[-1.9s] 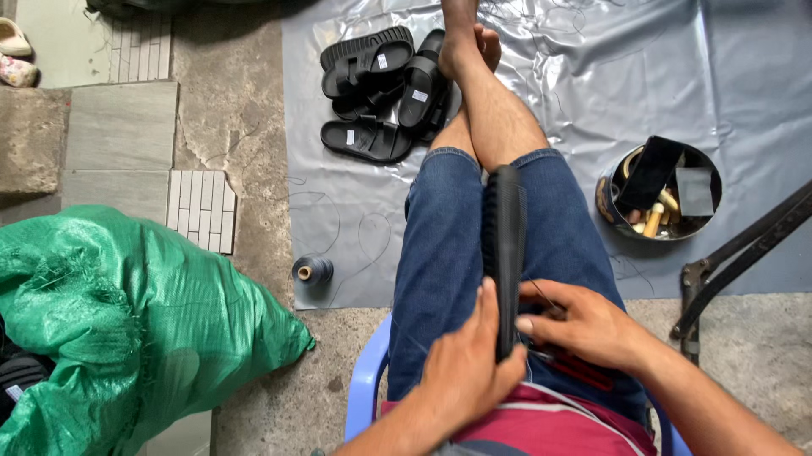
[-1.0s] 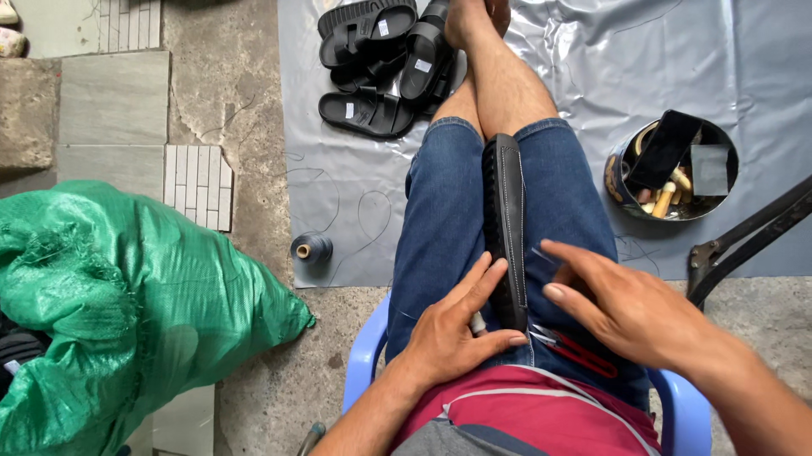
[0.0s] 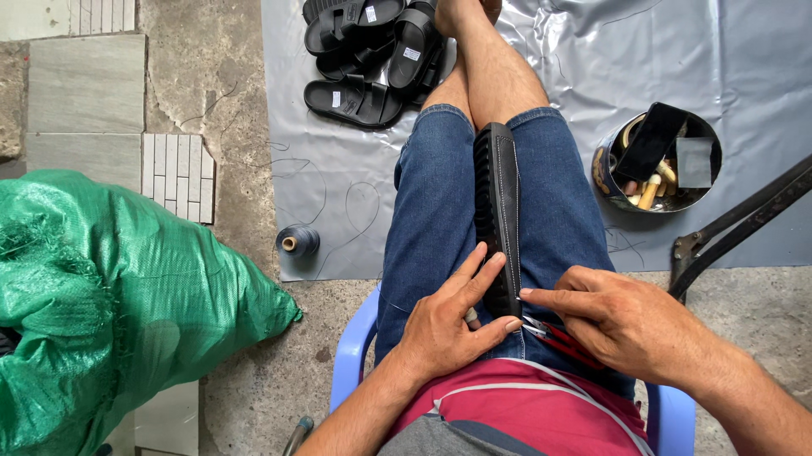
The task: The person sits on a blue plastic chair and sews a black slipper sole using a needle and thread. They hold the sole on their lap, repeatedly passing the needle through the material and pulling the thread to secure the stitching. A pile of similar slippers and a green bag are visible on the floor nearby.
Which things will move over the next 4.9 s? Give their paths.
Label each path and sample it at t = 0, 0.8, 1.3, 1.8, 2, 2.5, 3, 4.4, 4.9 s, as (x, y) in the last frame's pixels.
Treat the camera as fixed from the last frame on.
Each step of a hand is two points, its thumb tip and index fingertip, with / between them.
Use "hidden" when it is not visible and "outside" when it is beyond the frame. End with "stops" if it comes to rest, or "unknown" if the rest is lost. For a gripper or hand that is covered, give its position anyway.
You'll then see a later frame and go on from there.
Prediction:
sewing awl needle: (524, 300) (522, 293) (520, 289) (515, 300) (521, 301) (536, 304) (514, 291) hidden (606, 298)
strand of gray thread: hidden hidden hidden (475, 296) (473, 315) (504, 297) (491, 280) (519, 303) (521, 301)
left hand: (511, 326)/(500, 258) (517, 316)/(505, 251) (522, 318)/(508, 248) (480, 344)/(455, 243) (445, 320)/(466, 262) (474, 347)/(479, 340) (487, 293)/(476, 268) (235, 345)/(213, 282) (345, 381)/(352, 378)
right hand: (564, 316)/(520, 298) (549, 309)/(523, 287) (537, 300)/(542, 293) (493, 334)/(484, 253) (489, 328)/(478, 312) (537, 268)/(532, 269) (541, 320)/(525, 284) (609, 311)/(598, 267) (587, 309)/(583, 297)

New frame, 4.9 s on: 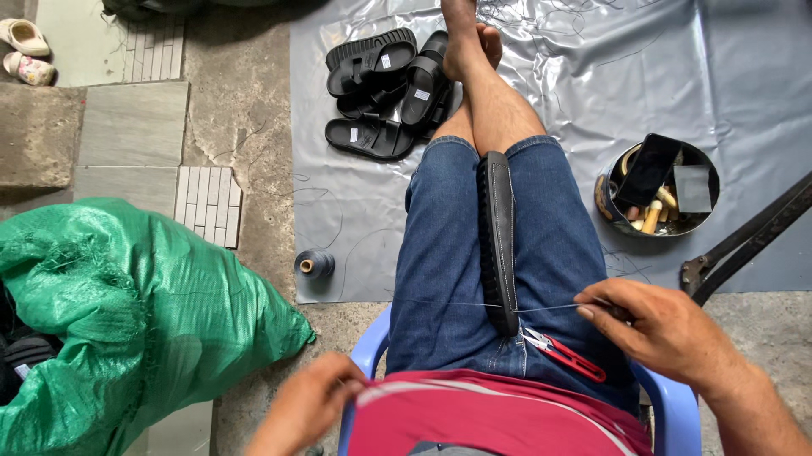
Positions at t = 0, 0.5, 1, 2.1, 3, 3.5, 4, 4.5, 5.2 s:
sewing awl needle: (601, 305) (552, 231) (500, 128) hidden (527, 328) (531, 325) (515, 311) stops
strand of gray thread: (523, 310) hidden hidden (576, 280) (496, 322) (516, 327) hidden hidden hidden
left hand: (358, 387)/(364, 386) (535, 335)/(488, 253) (504, 320)/(473, 252) (469, 340)/(452, 296) (465, 327)/(467, 328) (475, 343)/(474, 302) (503, 334)/(490, 263) (502, 331)/(491, 264) (513, 325)/(503, 263)
right hand: (584, 315)/(580, 305) (549, 243)/(555, 236) (493, 141)/(497, 135) (681, 229)/(692, 239) (516, 338)/(516, 334) (530, 347)/(515, 313) (551, 327)/(517, 309) (547, 333)/(514, 307) (537, 319)/(517, 302)

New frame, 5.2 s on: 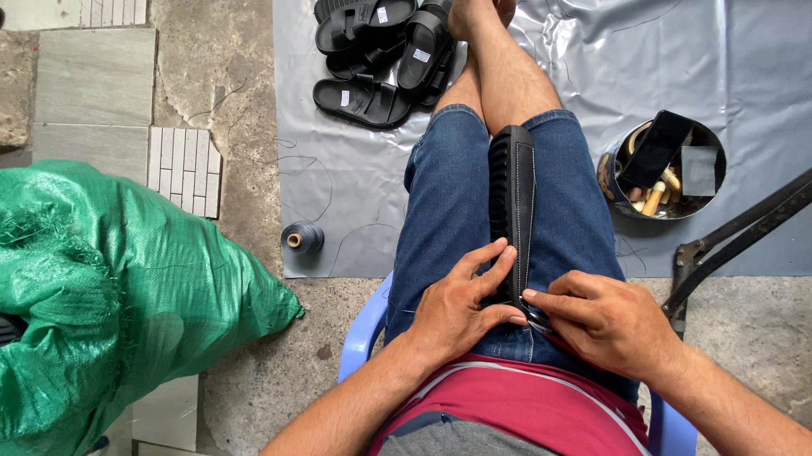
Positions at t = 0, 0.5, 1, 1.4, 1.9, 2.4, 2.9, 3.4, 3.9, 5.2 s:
sewing awl needle: (525, 300) (525, 297) (518, 300) (537, 301) (565, 301) (552, 318) (544, 308) (534, 297) (528, 290) (523, 298)
strand of gray thread: hidden (512, 303) (507, 302) (521, 303) (538, 304) (524, 310) (564, 288) (506, 303) (508, 311) (452, 287)
left hand: (522, 318)/(514, 252) (503, 308)/(504, 277) (494, 299)/(506, 291) (489, 308)/(528, 280) (523, 308)/(531, 298) (510, 340)/(515, 328) (505, 338)/(510, 333) (485, 324)/(493, 284) (459, 343)/(488, 357) (408, 260)/(369, 270)
right hand: (546, 312)/(527, 294) (551, 318)/(536, 295) (546, 323)/(525, 298) (559, 336)/(526, 300) (595, 319)/(551, 280) (531, 331)/(539, 332) (747, 229)/(703, 212) (534, 301)/(528, 290) (525, 295)/(517, 284) (562, 311)/(522, 293)

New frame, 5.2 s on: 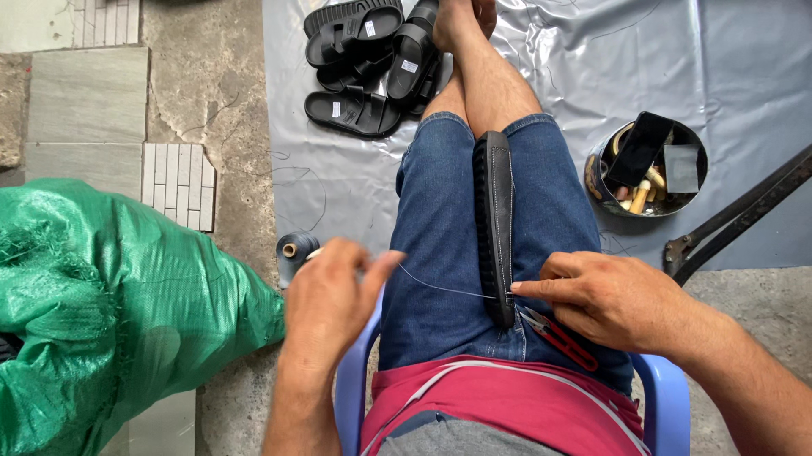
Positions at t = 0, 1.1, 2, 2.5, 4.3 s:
strand of gray thread: (444, 288) (412, 274) (498, 299) (488, 281) (570, 280)
left hand: (400, 262)/(363, 274) (509, 316)/(499, 245) (482, 306)/(485, 296) (481, 293)/(482, 268) (478, 325)/(493, 300)
right hand: (551, 306)/(513, 291) (543, 307)/(513, 289) (550, 306)/(530, 289) (537, 311)/(516, 292) (737, 216)/(722, 193)

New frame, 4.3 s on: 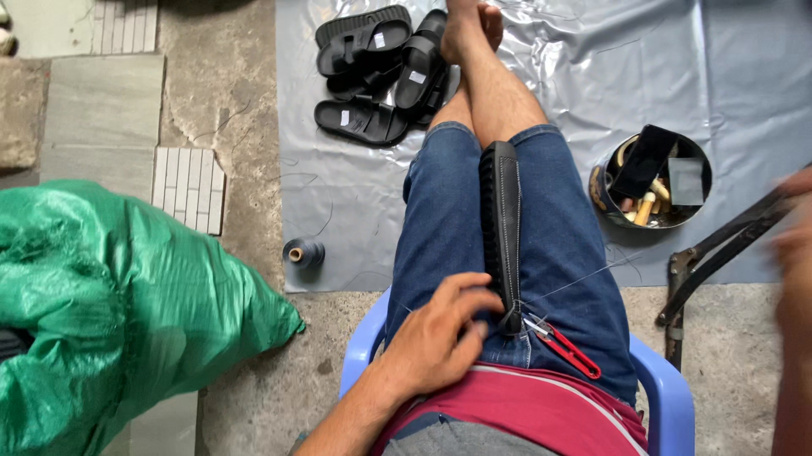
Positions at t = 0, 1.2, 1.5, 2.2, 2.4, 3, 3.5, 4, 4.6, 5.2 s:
sewing awl needle: hidden (552, 300) (523, 288) (514, 290) (515, 289) (520, 289) (515, 287) (533, 288) (554, 288) (533, 294)
strand of gray thread: (571, 284) (494, 302) (445, 296) (402, 271) (402, 271) (402, 271) (493, 297) (488, 282) (534, 296) (517, 294)
left hand: (480, 327)/(495, 302) (479, 312)/(492, 284) (400, 257)/(387, 249) (501, 313)/(496, 250) (511, 310)/(505, 250) (516, 305)/(503, 243) (468, 310)/(470, 305) (481, 299)/(477, 274) (472, 306)/(505, 267) (504, 299)/(508, 294)
right hand: (736, 222)/(722, 199) (531, 300)/(523, 291) (559, 304)/(520, 282) (551, 310)/(514, 286) (546, 304)/(521, 284) (529, 292)/(520, 287) (544, 303)/(522, 282) (538, 319)/(513, 287) (596, 316)/(546, 281) (532, 312)/(526, 294)

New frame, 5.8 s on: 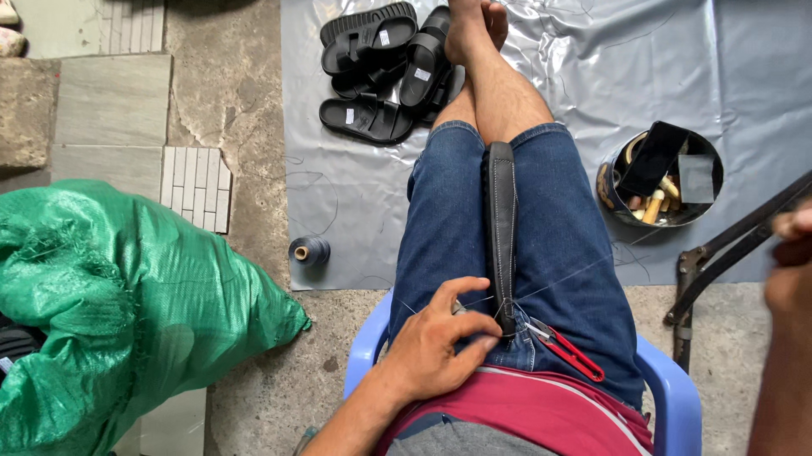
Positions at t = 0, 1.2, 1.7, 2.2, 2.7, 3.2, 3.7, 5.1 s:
sewing awl needle: hidden (547, 295) (513, 292) (514, 295) (517, 293) (520, 290) (517, 291) (536, 301)
strand of gray thread: (565, 277) (518, 299) (402, 286) (402, 286) (402, 286) (490, 302) (494, 286) (524, 304)
left hand: (485, 342)/(497, 331) (451, 307)/(465, 298) (497, 319)/(488, 251) (503, 318)/(500, 253) (521, 317)/(514, 253) (469, 318)/(471, 317) (488, 298)/(486, 275) (507, 312)/(513, 307)
right hand: (795, 217)/(780, 222) (544, 313)/(528, 278) (551, 303)/(511, 288) (546, 309)/(515, 289) (546, 299)/(521, 287) (553, 307)/(529, 291) (542, 309)/(523, 291) (541, 287)/(558, 310)

